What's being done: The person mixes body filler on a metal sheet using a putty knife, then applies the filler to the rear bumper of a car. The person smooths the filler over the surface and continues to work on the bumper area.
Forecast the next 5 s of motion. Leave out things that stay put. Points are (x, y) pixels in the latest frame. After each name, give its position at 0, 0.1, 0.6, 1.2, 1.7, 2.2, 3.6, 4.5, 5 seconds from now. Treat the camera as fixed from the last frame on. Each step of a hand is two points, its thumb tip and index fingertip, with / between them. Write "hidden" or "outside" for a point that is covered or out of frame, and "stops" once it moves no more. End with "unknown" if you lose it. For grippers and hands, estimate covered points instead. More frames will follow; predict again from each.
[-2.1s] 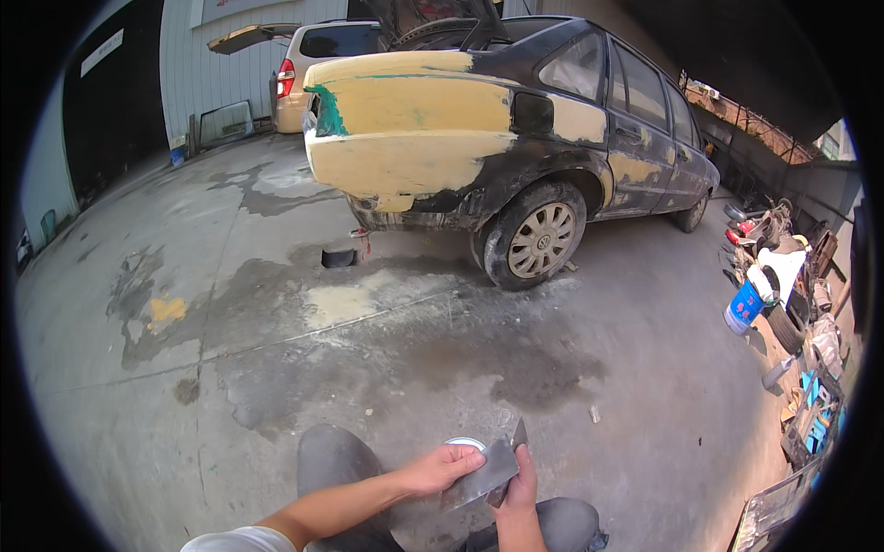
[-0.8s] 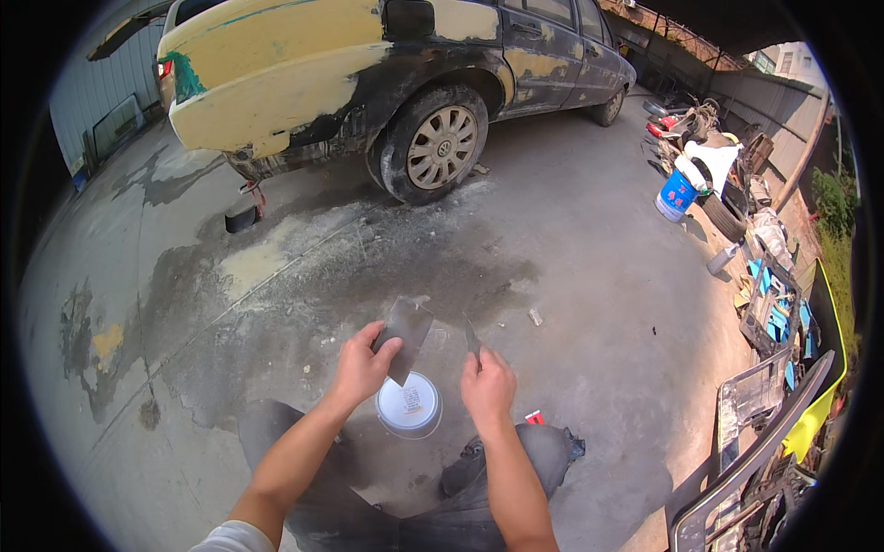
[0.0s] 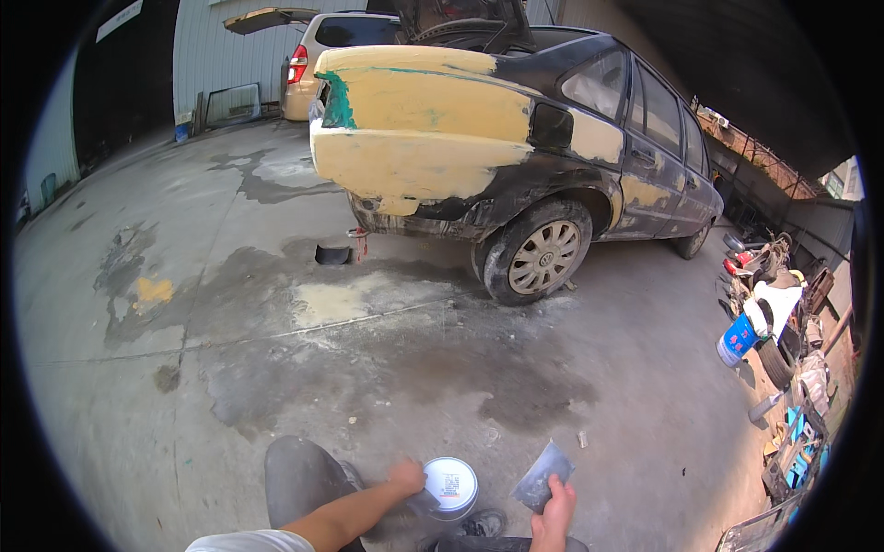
light gray metal mixing sheet: (423, 502) (423, 503) (433, 502) (433, 506) (413, 500) hidden hidden (417, 508) (461, 451)
dark metal putty scraper: (543, 476) (543, 477) (541, 483) (530, 477) (532, 492) (472, 481) (454, 497) (522, 477) (521, 478)
round white can lid: (449, 484) (449, 484) (452, 483) (451, 484) (441, 485) (426, 443) (428, 443) (447, 483) (447, 498)
left hand: (427, 476)/(418, 468) (427, 477)/(419, 471) (429, 472)/(424, 468) (430, 477)/(426, 473) (413, 473)/(405, 477) (404, 460)/(408, 466) (407, 464)/(410, 469) (416, 481)/(407, 481) (447, 450)/(454, 445)
right hand: (556, 476)/(551, 474) (553, 479)/(550, 476) (545, 484)/(552, 475) (537, 480)/(537, 477) (535, 495)/(538, 486) (480, 490)/(483, 480) (457, 496)/(458, 491) (526, 487)/(528, 475) (548, 495)/(542, 485)

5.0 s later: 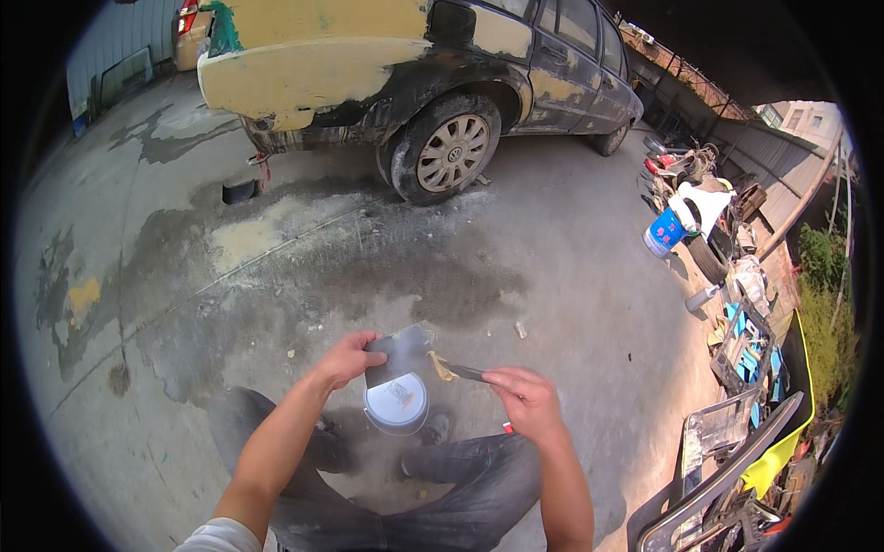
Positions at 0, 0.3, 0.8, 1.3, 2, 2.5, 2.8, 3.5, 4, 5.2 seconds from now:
light gray metal mixing sheet: (398, 356) (398, 375) (393, 370) (387, 371) (397, 365) (399, 372) (396, 366) (415, 394) (375, 370) (344, 335)
dark metal putty scraper: (463, 371) (457, 376) (436, 352) (435, 345) (455, 363) (451, 357) (450, 370) (480, 412) (429, 404) hidden
left hand: (384, 358)/(390, 352) (393, 362)/(407, 358) (378, 360)/(393, 350) (365, 363)/(379, 350) (371, 364)/(382, 356) (371, 370)/(383, 361) (371, 364)/(383, 356) (387, 384)/(403, 378) (349, 368)/(367, 358) (327, 332)/(337, 334)
right hand: (496, 386)/(487, 376) (497, 389)/(484, 383) (458, 377)/(448, 357) (453, 372)/(445, 349) (445, 386)/(446, 368) (451, 377)/(447, 376) (453, 387)/(450, 382) (472, 393)/(440, 371) (443, 385)/(431, 387) (495, 464)/(505, 470)

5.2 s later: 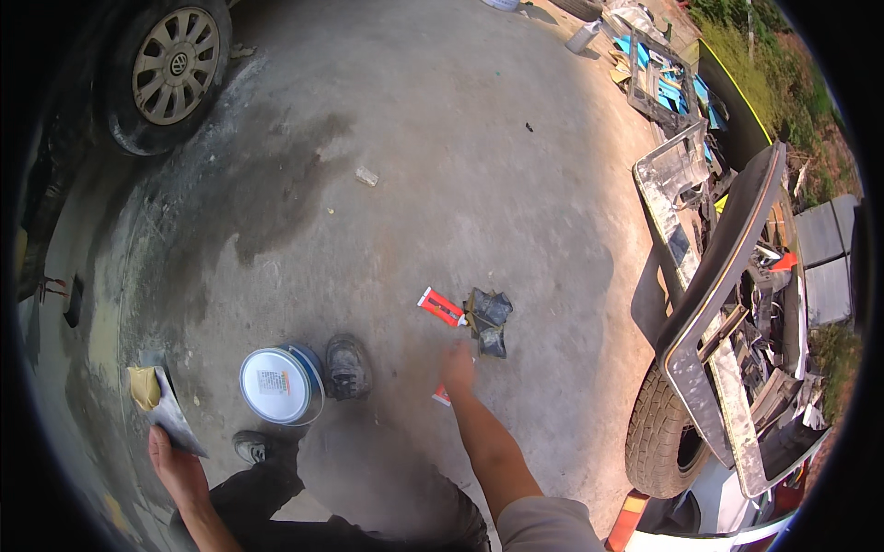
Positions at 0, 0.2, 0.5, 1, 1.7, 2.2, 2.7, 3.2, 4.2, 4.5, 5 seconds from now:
light gray metal mixing sheet: (166, 410) (170, 406) (190, 389) (130, 398) (129, 414) (132, 419) (142, 431) (166, 444) (148, 427) (159, 418) (234, 474)
red hardener tube: (442, 308) (436, 303) (440, 334) (393, 246) (227, 449) (213, 461) (177, 531) (196, 508) (257, 388) (443, 244) hidden
left hand: (152, 429)/(161, 415) (156, 426)/(168, 416) (177, 415)/(194, 417) (127, 422)/(147, 426) (132, 437)/(152, 442) (131, 438)/(154, 443) (140, 452)/(163, 457) (160, 457)/(186, 465) (155, 453)/(174, 452) (162, 443)/(183, 440) (224, 483)/(247, 491)
right hand: (445, 346)/(462, 341) (445, 307)/(460, 308) (457, 310)/(466, 312) (400, 208)/(414, 175) (224, 378)/(225, 357) (211, 392)/(207, 348) (188, 466)/(194, 451) (184, 424)/(215, 448) (244, 317)/(258, 347) (438, 228)/(451, 219) (233, 395)/(224, 395)

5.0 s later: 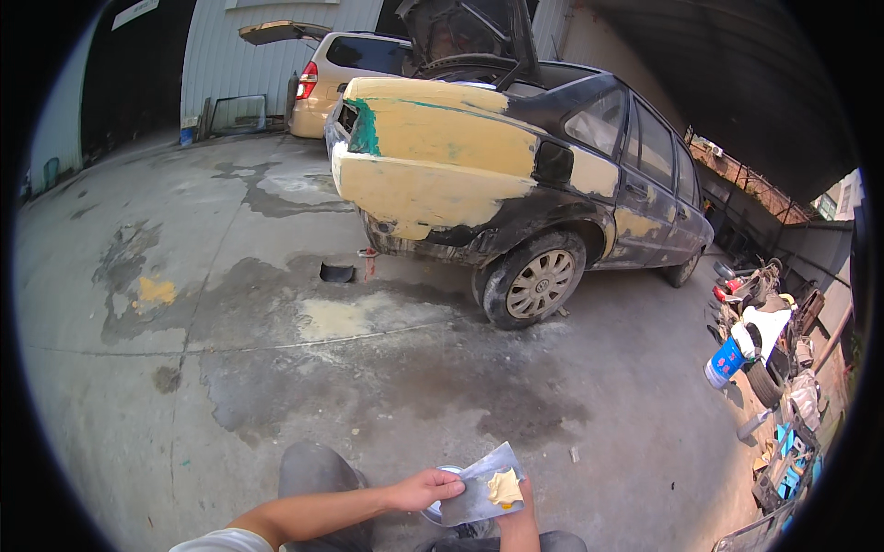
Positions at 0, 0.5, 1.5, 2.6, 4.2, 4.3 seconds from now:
light gray metal mixing sheet: (478, 489) (452, 452) (452, 439) (449, 440) stops
dark metal putty scraper: hidden (539, 475) (466, 465) (497, 462) (446, 470) (444, 472)
left hand: (464, 485)/(458, 501) (428, 434)/(445, 441) (426, 434)/(434, 431) (425, 445)/(433, 435) (425, 454)/(433, 447) (424, 453)/(431, 446)
right hand: (516, 469)/(501, 465) (551, 467)/(554, 462) (480, 480)/(474, 461) (515, 460)/(516, 441) (449, 483)/(454, 467) (453, 482)/(457, 467)

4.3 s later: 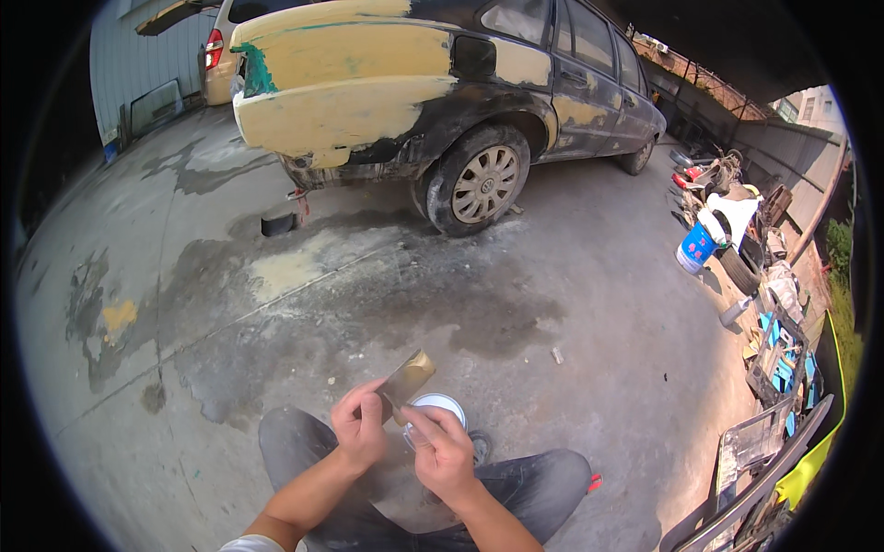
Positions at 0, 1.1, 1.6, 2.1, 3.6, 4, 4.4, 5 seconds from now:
light gray metal mixing sheet: (403, 382) (413, 386) (413, 396) (414, 396) (417, 401) (424, 448) (415, 428) (414, 398)
dark metal putty scraper: (402, 414) (454, 392) (492, 367) (427, 397) (468, 388) (456, 410) (510, 402) (434, 402)
left hand: (376, 396)/(385, 385) (383, 392)/(389, 384) (368, 389)/(379, 388) (392, 406)/(394, 394) (373, 388)/(385, 392) (403, 397)/(421, 422) (390, 387)/(408, 405) (382, 398)/(395, 394)
right hand: (415, 423)/(414, 405) (449, 403)/(449, 384) (516, 376)/(501, 348) (433, 416)/(434, 395) (491, 394)/(477, 368) (469, 396)/(447, 390) (544, 399)/(517, 380) (431, 423)/(425, 402)

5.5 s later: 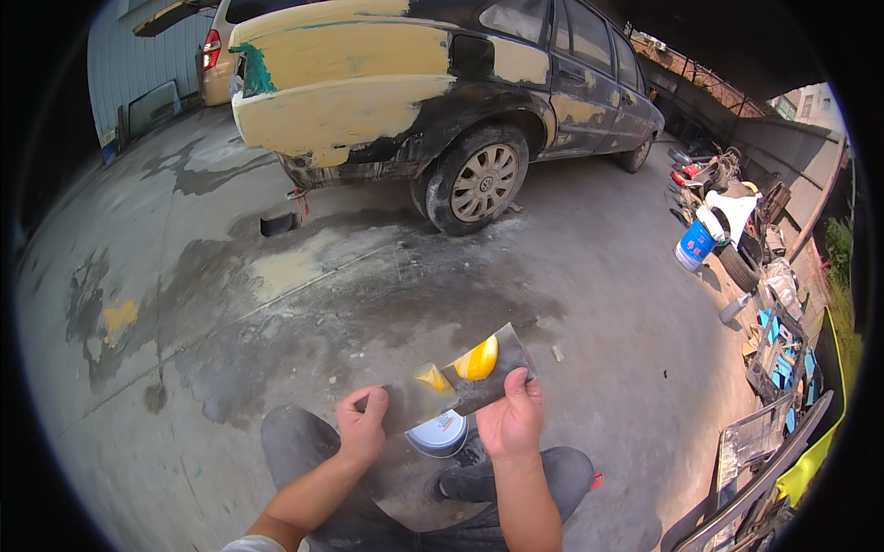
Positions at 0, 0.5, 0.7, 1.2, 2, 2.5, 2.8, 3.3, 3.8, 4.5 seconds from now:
light gray metal mixing sheet: (417, 399) (413, 389) (388, 382) (407, 388) (405, 387) (392, 384) (404, 395) (402, 383) (408, 389) (421, 403)
dark metal putty scraper: (489, 370) (409, 408) (437, 411) (460, 392) (449, 392) (443, 405) (448, 402) (397, 418) (458, 397) (491, 376)
right hand: (506, 377)/(498, 352) (418, 424)/(414, 407) (446, 410)/(444, 388) (456, 404)/(457, 385) (455, 401)/(451, 384) (454, 405)/(448, 386) (456, 398)/(449, 380) (421, 425)/(417, 406) (461, 406)/(458, 388) (516, 382)/(499, 357)

